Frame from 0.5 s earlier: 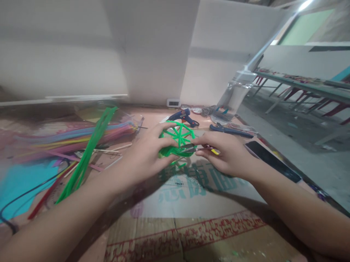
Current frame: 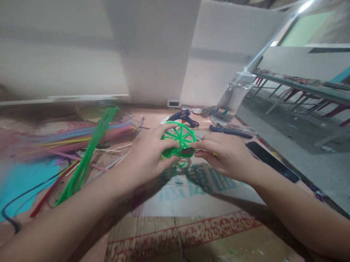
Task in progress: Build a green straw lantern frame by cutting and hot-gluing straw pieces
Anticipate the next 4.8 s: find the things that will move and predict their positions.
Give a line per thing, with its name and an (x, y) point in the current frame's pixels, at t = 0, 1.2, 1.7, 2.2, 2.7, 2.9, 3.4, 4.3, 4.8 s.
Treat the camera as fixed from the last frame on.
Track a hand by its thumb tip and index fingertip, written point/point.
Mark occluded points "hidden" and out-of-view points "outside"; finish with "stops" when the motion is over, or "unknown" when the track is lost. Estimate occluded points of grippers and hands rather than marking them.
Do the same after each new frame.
green straw lantern frame: (179, 142) (159, 138) (160, 137) (157, 135) (157, 136) (154, 135) (158, 132) (156, 136) (157, 136)
yellow-handled scissors: (201, 151) hidden (210, 153) stops
blue hot glue gun: (182, 115) (182, 115) (182, 115) (182, 115) (182, 115) (182, 115) (181, 116) (205, 101) (200, 132)
short green straw piece: hidden (182, 165) (180, 165) (175, 155) (168, 141) (167, 147) (162, 160) stops
left hand: (178, 154)/(180, 151) (148, 138)/(155, 138) (162, 138)/(159, 136) (154, 121)/(150, 133) (165, 136)/(162, 141) (161, 131)/(157, 136) (167, 147)/(166, 150) (158, 150)/(159, 137) (156, 135)/(153, 142)
right hand: (196, 151)/(192, 150) (188, 160)/(184, 157) (182, 163)/(182, 166) (185, 155)/(186, 159) (164, 144)/(170, 149) (155, 140)/(160, 146) (191, 121)/(194, 118) (196, 109)/(195, 110) (189, 143)/(193, 145)

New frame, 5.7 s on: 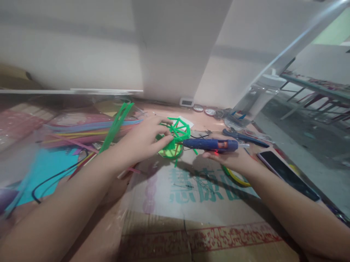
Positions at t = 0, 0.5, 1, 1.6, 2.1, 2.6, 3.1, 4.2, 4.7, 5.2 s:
blue hot glue gun: (212, 145) (212, 145) (212, 144) (213, 143) (214, 145) (212, 146) (213, 145) (233, 129) (200, 108) (194, 114)
left hand: (173, 137)/(170, 143) (174, 137)/(170, 143) (173, 137)/(169, 143) (174, 137)/(170, 143) (173, 136)/(170, 143) (173, 136)/(170, 142) (173, 136)/(170, 144) (173, 136)/(170, 143) (167, 131)/(170, 129) (166, 131)/(169, 129)
right hand: (198, 156)/(208, 152) (198, 154)/(208, 152) (197, 154)/(209, 151) (198, 153)/(210, 151) (198, 154)/(209, 152) (197, 156)/(207, 153) (198, 155)/(209, 153) (214, 139)/(219, 146) (194, 115)/(200, 116) unknown

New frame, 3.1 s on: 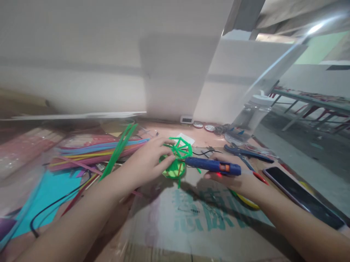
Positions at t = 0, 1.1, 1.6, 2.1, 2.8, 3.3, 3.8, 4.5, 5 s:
blue hot glue gun: (214, 167) (230, 152) (200, 127) (194, 133) stops
short green straw piece: (179, 184) (179, 184) (179, 184) (179, 184) (185, 175) (189, 167) (184, 163) stops
left hand: (176, 156)/(172, 164) (176, 156)/(173, 163) (169, 151)/(172, 148) (169, 151)/(171, 148) (169, 152)/(171, 147) (186, 165)/(188, 167) (181, 159)/(179, 163) (176, 156)/(175, 157) (175, 158)/(171, 168)
right hand: (201, 175)/(212, 172) (215, 159)/(221, 164) (195, 133)/(200, 133) unknown

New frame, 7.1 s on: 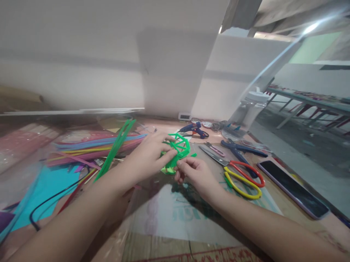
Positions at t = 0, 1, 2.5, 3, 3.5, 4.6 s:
green straw lantern frame: (175, 154) (174, 153) (178, 155) (178, 157) (178, 157) (183, 160)
left hand: (176, 151)/(174, 161) (175, 149)/(173, 153) (169, 144)/(165, 146) (173, 143)/(171, 144) (177, 146)/(178, 145) (187, 159)/(178, 167)
right hand: (173, 160)/(177, 173) (174, 160)/(175, 174) (192, 153)/(192, 151) (193, 157)/(194, 166) (191, 160)/(188, 160) (187, 165)/(188, 173)

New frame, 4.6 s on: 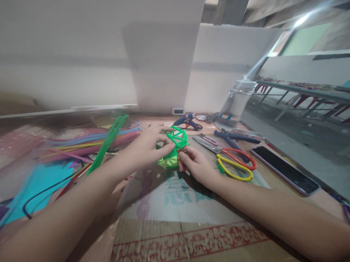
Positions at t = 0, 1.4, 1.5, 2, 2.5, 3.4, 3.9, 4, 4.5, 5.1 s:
left hand: (175, 144)/(168, 154) (177, 142)/(178, 150) (178, 143)/(178, 153) (180, 145)/(176, 154) (180, 143)/(178, 150) (159, 130)/(158, 135) (169, 138)/(167, 143) (169, 139)/(168, 146) (163, 128)/(162, 135) (172, 141)/(168, 145)
right hand: (176, 152)/(179, 159) (176, 149)/(182, 166) (175, 149)/(181, 165) (177, 150)/(182, 169) (178, 150)/(182, 165) (191, 143)/(192, 136) (188, 151)/(183, 147) (186, 152)/(182, 149) (185, 148)/(182, 152) (193, 146)/(193, 158)

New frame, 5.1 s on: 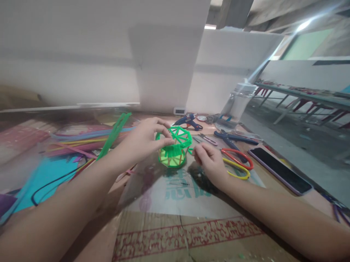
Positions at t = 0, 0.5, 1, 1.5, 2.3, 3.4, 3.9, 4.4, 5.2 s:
bundle of long green straws: (112, 139) (112, 139) (112, 139) (112, 139) (112, 139) (112, 139) (108, 158) (124, 153) (123, 145)
left hand: (174, 139)/(170, 143) (168, 127)/(163, 136) (172, 137)/(167, 143) (164, 123)/(164, 132) (157, 126)/(152, 105) (169, 143)/(172, 147) (132, 112)/(125, 111) (136, 114)/(135, 119) (178, 141)/(177, 145)
right hand: (193, 145)/(193, 157) (184, 151)/(183, 155) (178, 153)/(184, 164) (192, 145)/(190, 154) (193, 157)/(189, 155) (189, 142)/(191, 149) (189, 143)/(194, 149) (184, 149)/(184, 155) (180, 152)/(183, 165)

